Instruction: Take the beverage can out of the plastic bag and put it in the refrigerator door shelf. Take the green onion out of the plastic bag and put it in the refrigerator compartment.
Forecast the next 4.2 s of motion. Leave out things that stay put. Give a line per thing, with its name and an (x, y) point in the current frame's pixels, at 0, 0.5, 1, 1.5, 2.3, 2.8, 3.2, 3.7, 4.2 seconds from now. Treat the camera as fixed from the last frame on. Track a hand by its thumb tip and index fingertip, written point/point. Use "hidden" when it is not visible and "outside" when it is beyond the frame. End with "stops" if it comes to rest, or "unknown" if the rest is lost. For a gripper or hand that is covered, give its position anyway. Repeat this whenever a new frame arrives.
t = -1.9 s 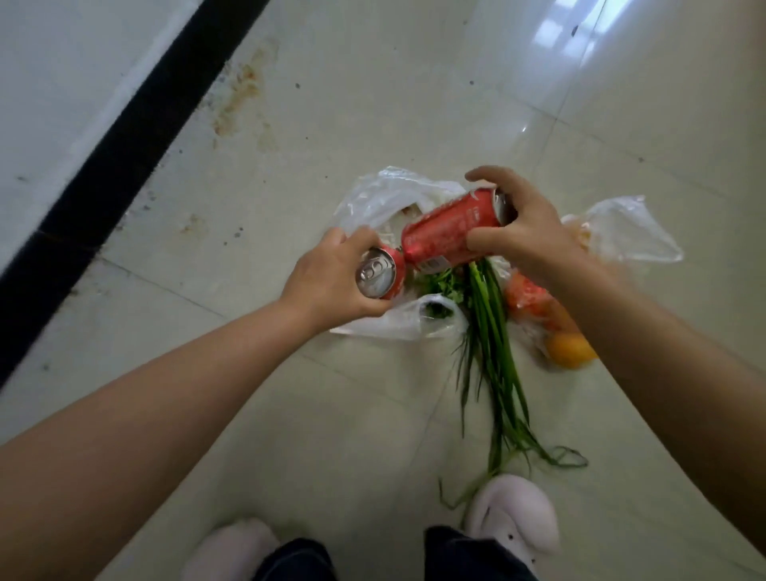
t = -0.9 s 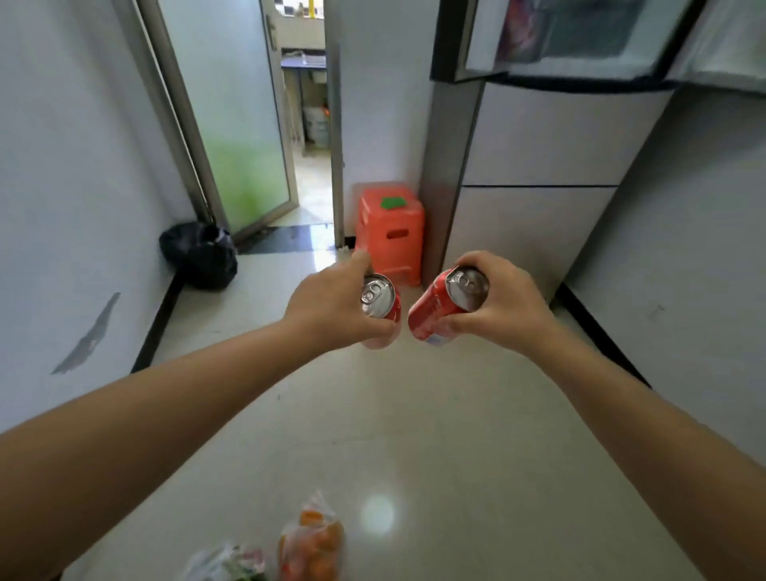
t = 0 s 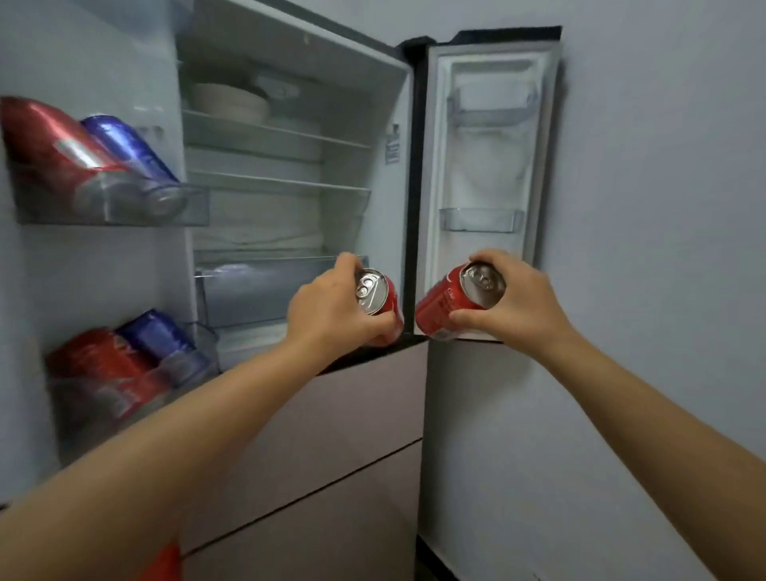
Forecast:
red cola can: (379, 307) (471, 175) (470, 202) (470, 208) (526, 218) hidden hidden hidden hidden
red cola can: (458, 300) (506, 173) (503, 203) (498, 208) hidden hidden hidden hidden hidden
left hand: (396, 310)/(363, 266) (471, 177)/(447, 154) (480, 175)/(468, 184) (476, 178)/(463, 179) (356, 406)/(334, 404) unknown
right hand: (447, 317)/(461, 257) (501, 174)/(514, 142) (492, 180)/(492, 183) (491, 183)/(494, 181) (386, 356)/(418, 374) unknown

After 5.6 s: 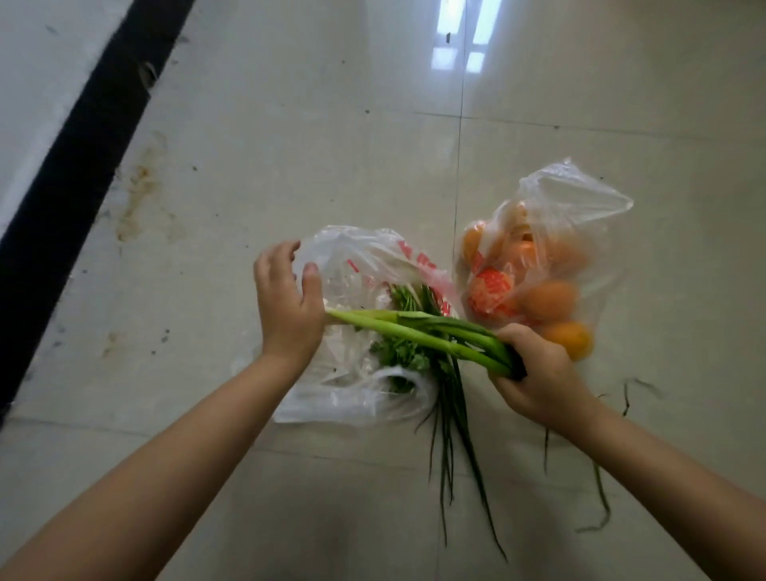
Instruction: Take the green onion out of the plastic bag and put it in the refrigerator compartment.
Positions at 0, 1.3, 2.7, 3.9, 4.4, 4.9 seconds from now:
thick light-green onion bunch: (473, 341) (341, 377) (377, 337) hidden hidden hidden
thin dark-green onion bunch: (449, 389) (449, 389) (636, 244) hidden hidden hidden
white plastic bag with red print: (353, 323) (349, 302) (349, 302) hidden hidden hidden
left hand: (314, 260)/(299, 245) (324, 255)/(325, 267) (410, 206)/(398, 227) unknown
right hand: (483, 361)/(484, 342) (434, 269)/(421, 269) (631, 100)/(623, 95) unknown

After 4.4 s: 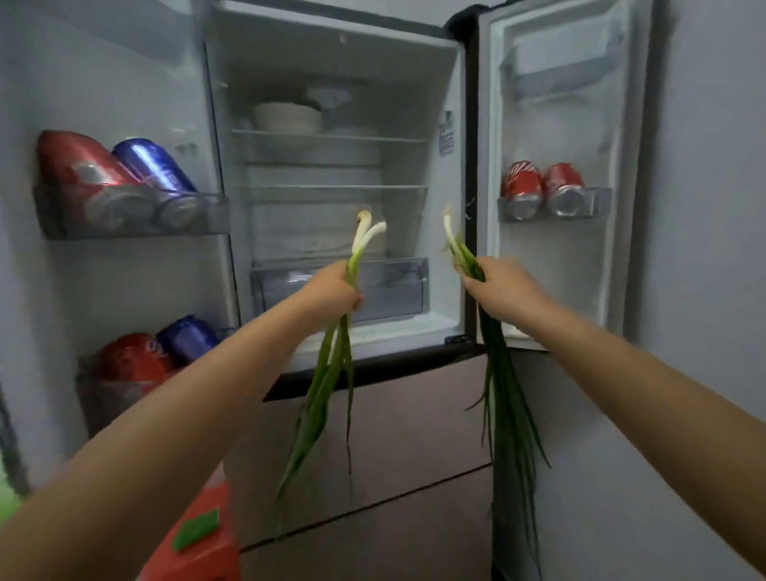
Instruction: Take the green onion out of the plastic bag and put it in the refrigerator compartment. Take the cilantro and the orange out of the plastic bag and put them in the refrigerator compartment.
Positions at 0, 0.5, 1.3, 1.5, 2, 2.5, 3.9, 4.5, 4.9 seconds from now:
thick light-green onion bunch: (335, 341) (324, 272) (287, 244) (289, 225) (320, 247) (316, 253) (324, 250) (324, 250) hidden
thin dark-green onion bunch: (497, 347) (429, 231) (357, 237) (368, 240) (368, 240) (368, 240) (368, 240) (368, 240) hidden
clear refrigerator drawer: (359, 291) (359, 291) (359, 291) (359, 291) (359, 291) (359, 291) (396, 291) (364, 334) hidden
left hand: (357, 298)/(359, 284) (352, 221)/(349, 210) (328, 232)/(335, 215) (334, 226)/(346, 213) (358, 235)/(359, 234) (359, 251)/(357, 249) (362, 293)/(372, 263) outside unknown
right hand: (459, 269)/(462, 280) (401, 203)/(399, 206) (367, 245)/(365, 249) (377, 245)/(382, 252) (377, 251)/(384, 256) (378, 250)/(383, 256) (416, 292)/(418, 276) outside unknown

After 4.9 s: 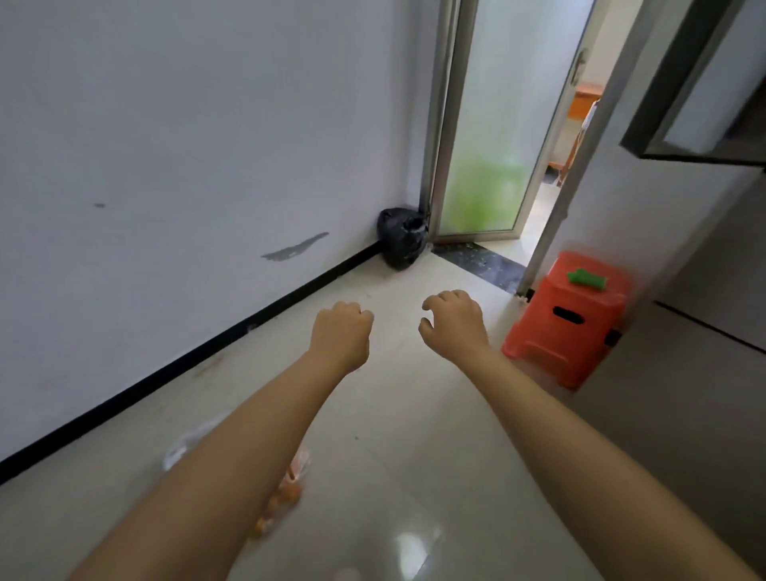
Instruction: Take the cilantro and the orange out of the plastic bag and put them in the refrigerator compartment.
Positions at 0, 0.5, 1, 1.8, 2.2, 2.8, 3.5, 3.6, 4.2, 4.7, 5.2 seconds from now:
cilantro bunch: hidden (218, 470) (218, 470) (218, 470) (207, 478) (214, 451) (211, 462) (210, 465) (209, 460) (183, 408) (214, 332)
orange: hidden (258, 508) (258, 508) (258, 508) (258, 508) (258, 508) (258, 508) (258, 508) (256, 503) (202, 448) (240, 392)
white plastic bag with red print: (191, 449) (191, 449) (191, 449) (200, 456) (197, 464) (199, 450) stops
clear plastic bag of oranges: (283, 491) (283, 491) (283, 491) (283, 491) (283, 491) (283, 491) (270, 492) (266, 493) (250, 487) stops
left hand: (358, 325)/(359, 322) (198, 316)/(210, 315) (148, 349)/(160, 351) (211, 436)/(224, 422) (211, 432)/(220, 430) (218, 431)/(214, 440) (231, 443)/(224, 452) (231, 449)/(224, 457) (227, 442)/(226, 449) (210, 391)/(210, 398) (230, 330)/(246, 334)
right hand: (425, 312)/(424, 299) (244, 313)/(251, 308) (178, 374)/(191, 375) (200, 464)/(204, 473) (214, 464)/(224, 459) (213, 450)/(234, 432) (241, 526)/(247, 534) (231, 530)/(238, 538) (244, 497)/(265, 500) (187, 447)/(213, 437) (217, 379)/(262, 378)

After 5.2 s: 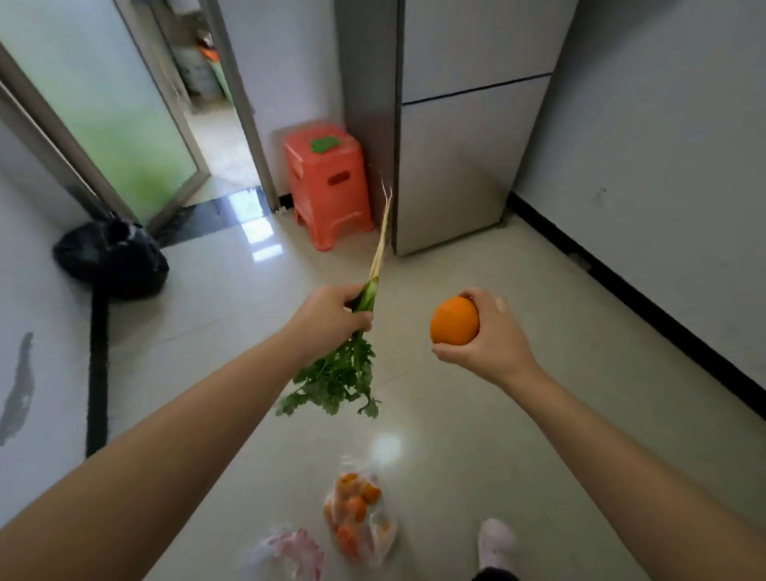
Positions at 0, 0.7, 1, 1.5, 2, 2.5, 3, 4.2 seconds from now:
cilantro bunch: (341, 353) (512, 36) outside outside outside outside stops
orange: (455, 322) outside outside outside outside outside outside outside
left hand: (372, 313)/(377, 303) outside outside outside outside outside outside outside
right hand: (431, 344)/(454, 290) outside outside outside outside outside outside outside

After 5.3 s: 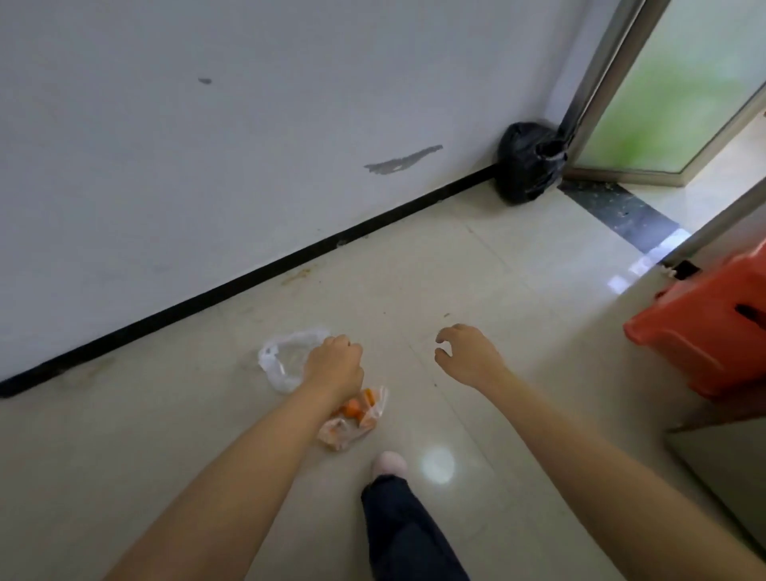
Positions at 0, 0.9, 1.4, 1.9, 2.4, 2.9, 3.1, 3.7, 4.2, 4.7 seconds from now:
yellowish orange: hidden (329, 442) (329, 442) (329, 442) (329, 442) (326, 452) (327, 430) (327, 408) (339, 395) (558, 443)
orange: hidden (366, 426) (366, 426) (366, 426) (365, 427) (364, 428) (362, 429) (362, 423) (368, 431) outside
clear plastic bag of oranges: (354, 418) (354, 418) (354, 418) (342, 419) (334, 417) stops
left hand: (354, 357)/(352, 353) (293, 398)/(299, 399) (315, 445)/(318, 438) (301, 463)/(304, 469) (329, 439)/(332, 436) (317, 452)/(339, 446) (328, 443)/(335, 422) (328, 421)/(336, 397) (342, 402)/(355, 383) (551, 477)/(607, 426)
right hand: (440, 346)/(438, 337) (350, 412)/(352, 411) (363, 462)/(358, 451) (358, 405)/(362, 397) (341, 424)/(343, 421) (349, 431)/(364, 416) (344, 431)/(364, 412) (347, 426)/(354, 406) (343, 427)/(368, 409) (570, 571)/outside

